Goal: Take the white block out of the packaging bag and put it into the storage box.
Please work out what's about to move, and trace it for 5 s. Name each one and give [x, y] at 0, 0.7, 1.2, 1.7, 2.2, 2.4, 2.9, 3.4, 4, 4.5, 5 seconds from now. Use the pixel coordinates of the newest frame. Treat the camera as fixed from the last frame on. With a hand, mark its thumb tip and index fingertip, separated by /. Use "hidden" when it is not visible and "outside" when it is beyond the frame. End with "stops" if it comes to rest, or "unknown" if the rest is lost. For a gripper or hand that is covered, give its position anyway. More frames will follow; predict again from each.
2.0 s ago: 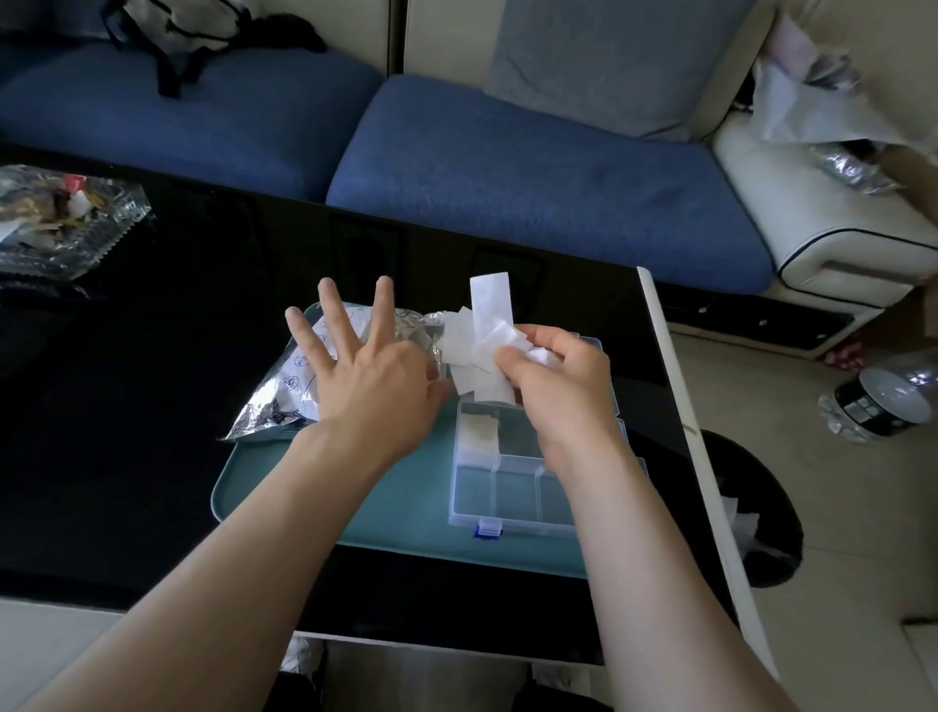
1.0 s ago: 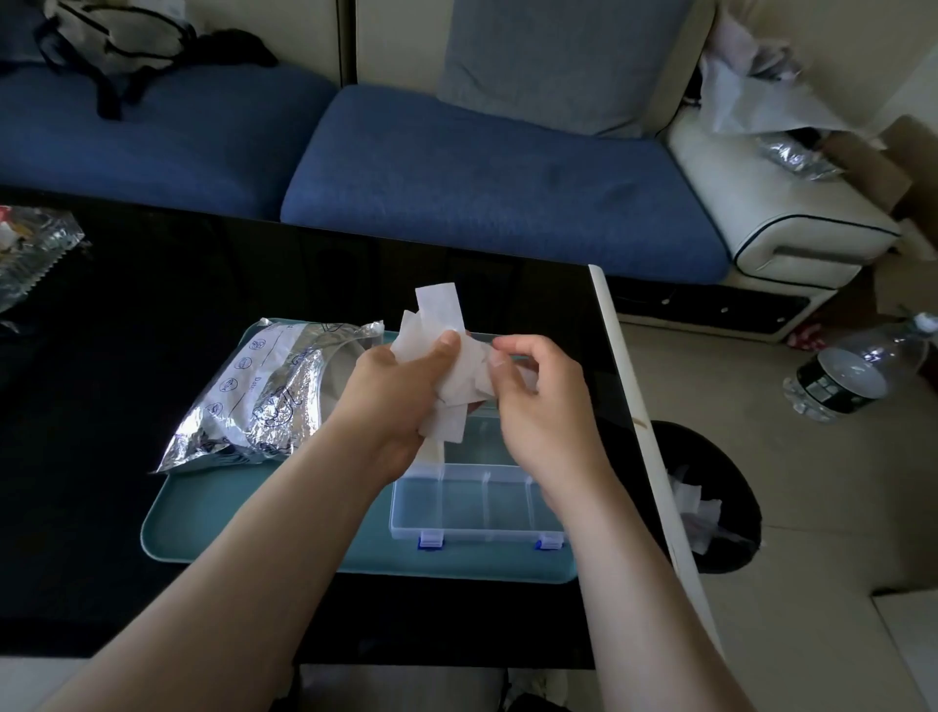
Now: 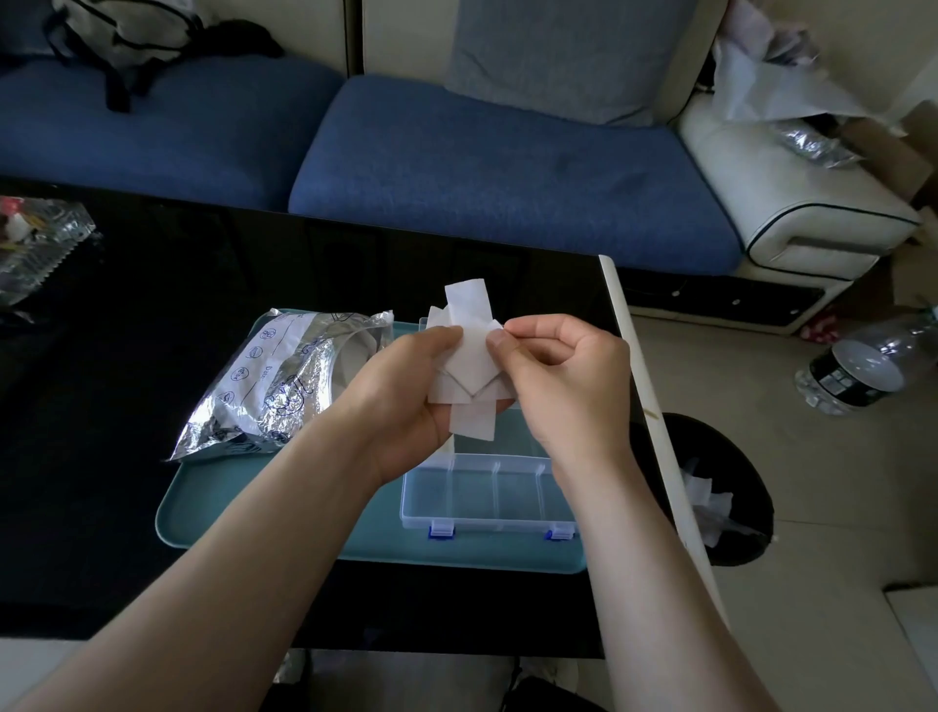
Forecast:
stack of white cotton pads: [469, 360] [458, 390] [454, 398] [465, 384] [474, 389] [474, 396] [488, 399] [468, 379] [461, 385] [475, 379] [466, 378]
left hand: [457, 337]/[483, 343] [472, 352]/[475, 378] [459, 366]/[478, 387] [445, 359]/[462, 375] [481, 362]/[490, 384] [474, 371]/[497, 386] [477, 392]/[495, 387] [450, 345]/[480, 365] [451, 354]/[479, 366] [443, 359]/[473, 370] [449, 362]/[467, 364]
right hand: [498, 334]/[508, 328] [477, 384]/[464, 349] [471, 391]/[461, 374] [523, 361]/[512, 338] [499, 364]/[501, 350] [499, 368]/[501, 349] [524, 347]/[522, 336] [500, 381]/[494, 359] [476, 371]/[478, 345] [550, 332]/[539, 293] [503, 371]/[502, 346]

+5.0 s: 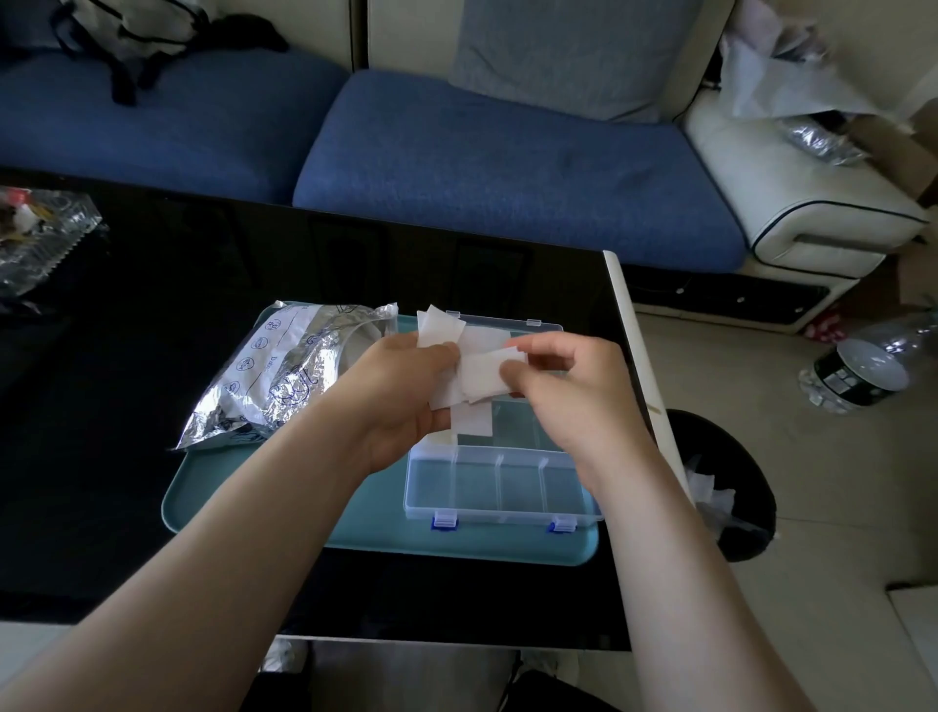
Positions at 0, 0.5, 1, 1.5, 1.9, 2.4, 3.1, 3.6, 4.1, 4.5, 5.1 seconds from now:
stack of white cotton pads: [471, 370] [471, 360] [475, 366] [459, 390] [464, 381] [467, 375] [444, 357] [460, 340] [456, 364] [460, 375] [462, 363]
left hand: [453, 353]/[471, 356] [453, 349]/[468, 349] [448, 353]/[474, 355] [435, 347]/[470, 348] [432, 347]/[471, 349] [446, 347]/[497, 371] [439, 340]/[475, 344] [431, 322]/[479, 339] [461, 346]/[491, 359] [485, 371]/[501, 389] [497, 374]/[515, 387]
right hand: [507, 363]/[506, 338] [520, 346]/[529, 317] [523, 354]/[528, 322] [479, 402]/[467, 363] [491, 395]/[480, 348] [486, 362]/[482, 325] [464, 386]/[476, 349] [500, 345]/[499, 321] [482, 364]/[474, 344] [434, 426]/[456, 303] [469, 411]/[454, 310]

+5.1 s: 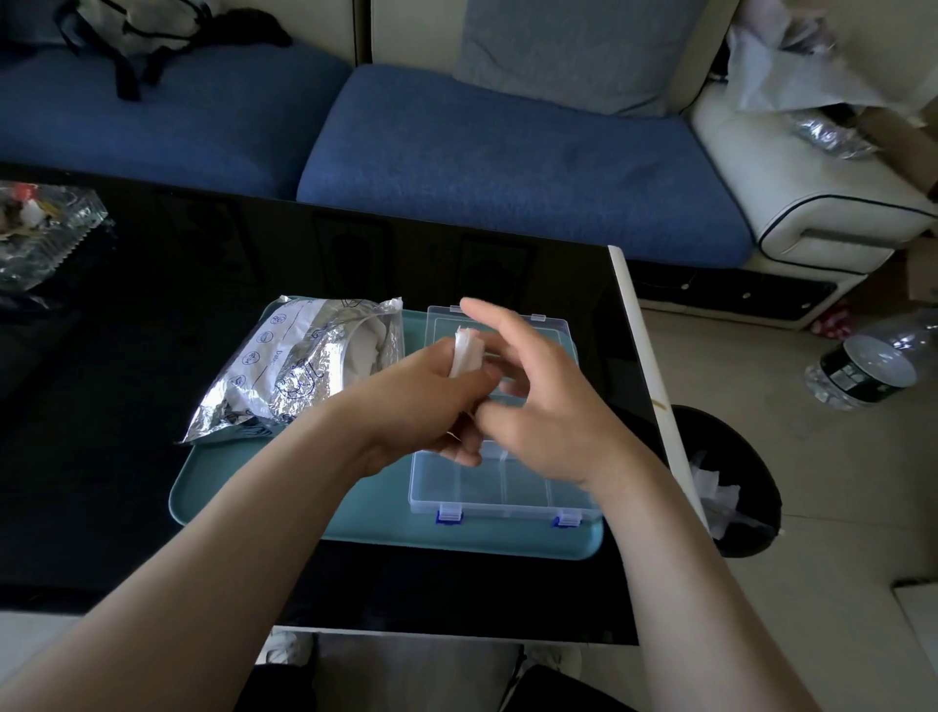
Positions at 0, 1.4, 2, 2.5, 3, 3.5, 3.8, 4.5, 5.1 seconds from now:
stack of white cotton pads: [467, 357] [466, 362] [460, 382] [488, 364] [463, 405] [450, 424] [441, 424] [420, 425] hidden
left hand: [502, 368]/[521, 381] [465, 306]/[504, 378] [459, 307]/[496, 377] [445, 331]/[456, 380] [411, 442]/[418, 403] [403, 463]/[423, 404] [403, 412]/[418, 383] [323, 340]/[315, 334] [302, 349]/[306, 332]
right hand: [474, 405]/[460, 304] [439, 395]/[450, 328] [427, 416]/[461, 366] [497, 350]/[487, 325] [465, 389]/[472, 363] [444, 411]/[456, 395] [460, 433]/[457, 440] [427, 420]/[429, 429] [340, 381]/[335, 329]

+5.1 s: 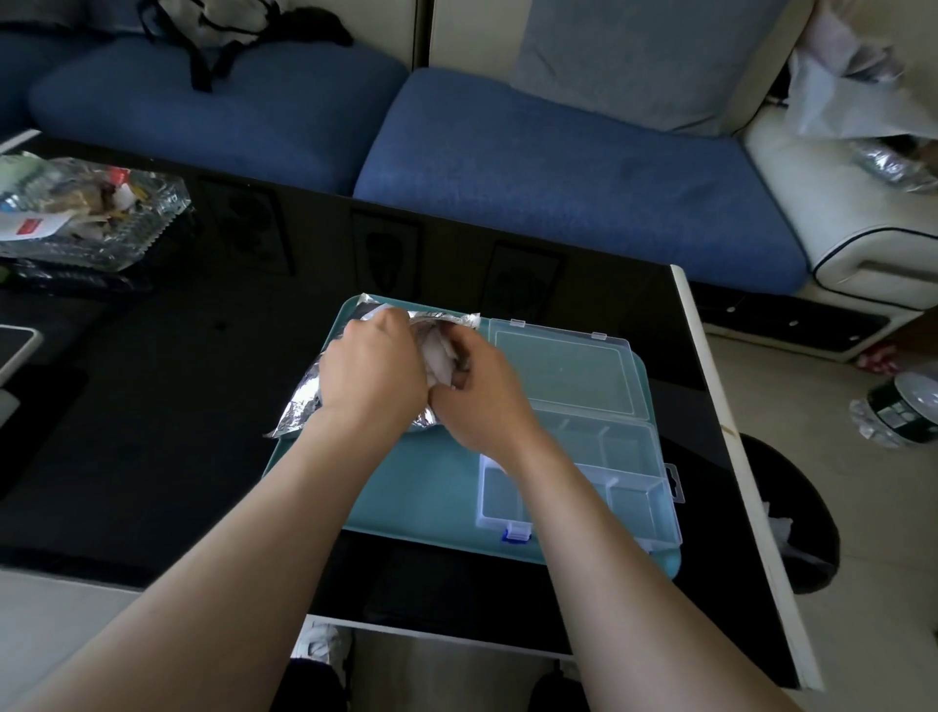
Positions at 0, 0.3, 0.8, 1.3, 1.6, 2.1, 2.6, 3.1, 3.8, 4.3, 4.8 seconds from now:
stack of white cotton pads: hidden hidden [449, 356] [462, 343] [508, 325] [573, 362] [598, 374] [597, 327] [587, 334] [598, 337] [577, 338]
left hand: [394, 350]/[395, 333] [382, 355]/[388, 337] [389, 351]/[389, 341] [393, 341]/[390, 340] [450, 328]/[422, 324] [549, 361]/[569, 362] [568, 376]/[581, 373] [538, 337]/[550, 336] [548, 322]/[572, 315] [561, 322]/[585, 323] [537, 326]/[556, 323]
right hand: [432, 385]/[425, 333] [432, 369]/[432, 343] [458, 379]/[450, 371] [479, 338]/[478, 359] [524, 328]/[526, 360] [602, 378]/[573, 357] [635, 389]/[624, 363] [652, 342]/[664, 289] [608, 333]/[621, 311] [606, 327]/[615, 328] [627, 325]/[621, 312]

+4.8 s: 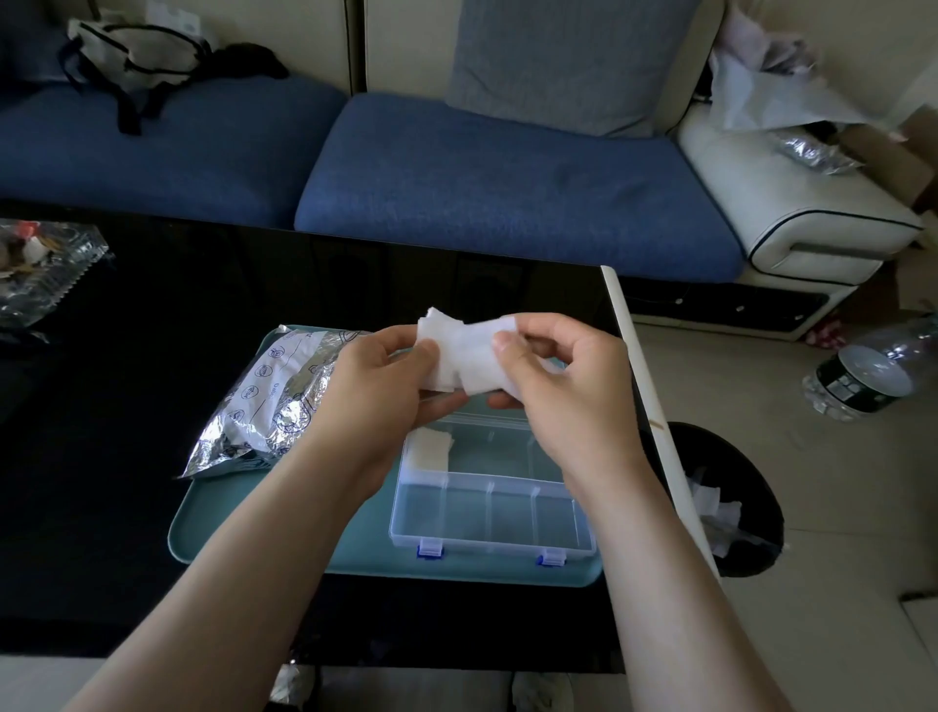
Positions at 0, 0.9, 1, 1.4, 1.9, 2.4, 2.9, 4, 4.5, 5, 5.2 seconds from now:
stack of white cotton pads: [466, 354] [487, 366] [482, 373] [488, 382] [476, 391] [457, 391] [456, 408] [465, 457] [455, 460] [464, 460] [468, 460]
left hand: [427, 345]/[448, 341] [439, 366]/[455, 363] [451, 365]/[472, 371] [467, 384]/[490, 375] [459, 364]/[485, 381] [451, 364]/[464, 372] [434, 406]/[453, 392] [392, 477]/[435, 443] [417, 441]/[447, 427] [314, 373]/[312, 367] [297, 388]/[302, 380]
right hand: [507, 337]/[503, 324] [537, 344]/[535, 308] [519, 352]/[518, 316] [513, 359]/[537, 317] [473, 386]/[509, 311] [469, 380]/[448, 322] [461, 401]/[457, 389] [504, 446]/[504, 443] [486, 451]/[475, 458] [390, 400]/[375, 388] [347, 413]/[363, 393]

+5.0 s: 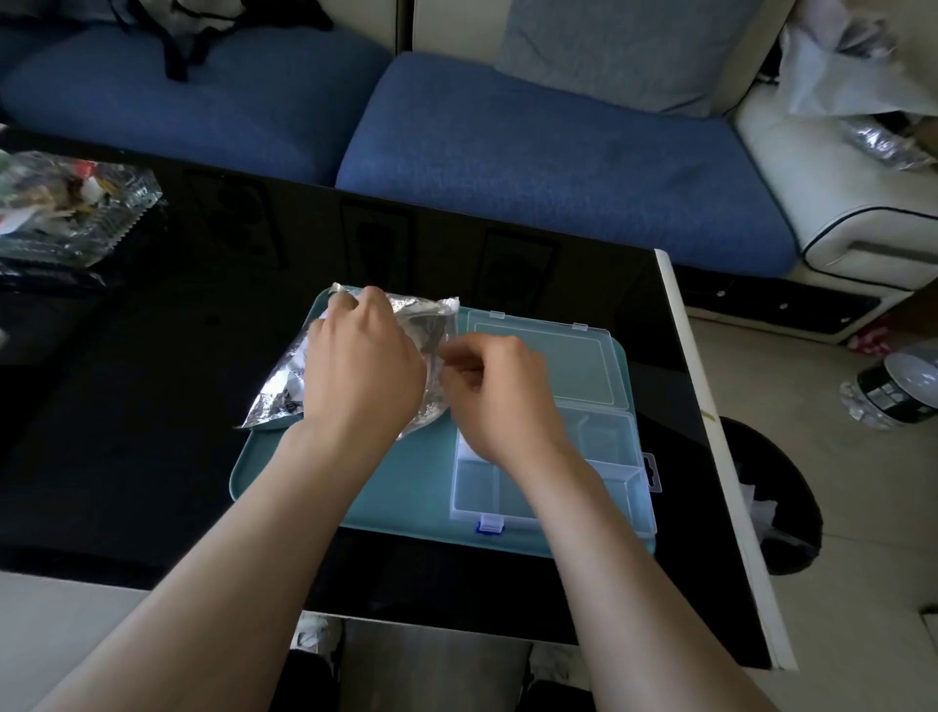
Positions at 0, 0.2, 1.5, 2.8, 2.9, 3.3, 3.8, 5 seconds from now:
stack of white cotton pads: hidden hidden [430, 363] [532, 354] [526, 366] [523, 373] [538, 364] hidden
left hand: [382, 333]/[379, 327] [364, 347]/[368, 340] [360, 348]/[373, 313] [492, 331]/[487, 328] [498, 335]/[499, 342] [513, 329]/[524, 342] [462, 376]/[479, 351] [449, 335]/[449, 309]
right hand: [455, 367]/[439, 354] [411, 376]/[424, 358] [466, 351]/[431, 354] [568, 331]/[555, 306] [538, 351]/[543, 311] [512, 372]/[544, 312] [547, 363]/[531, 348] [495, 419]/[478, 428]

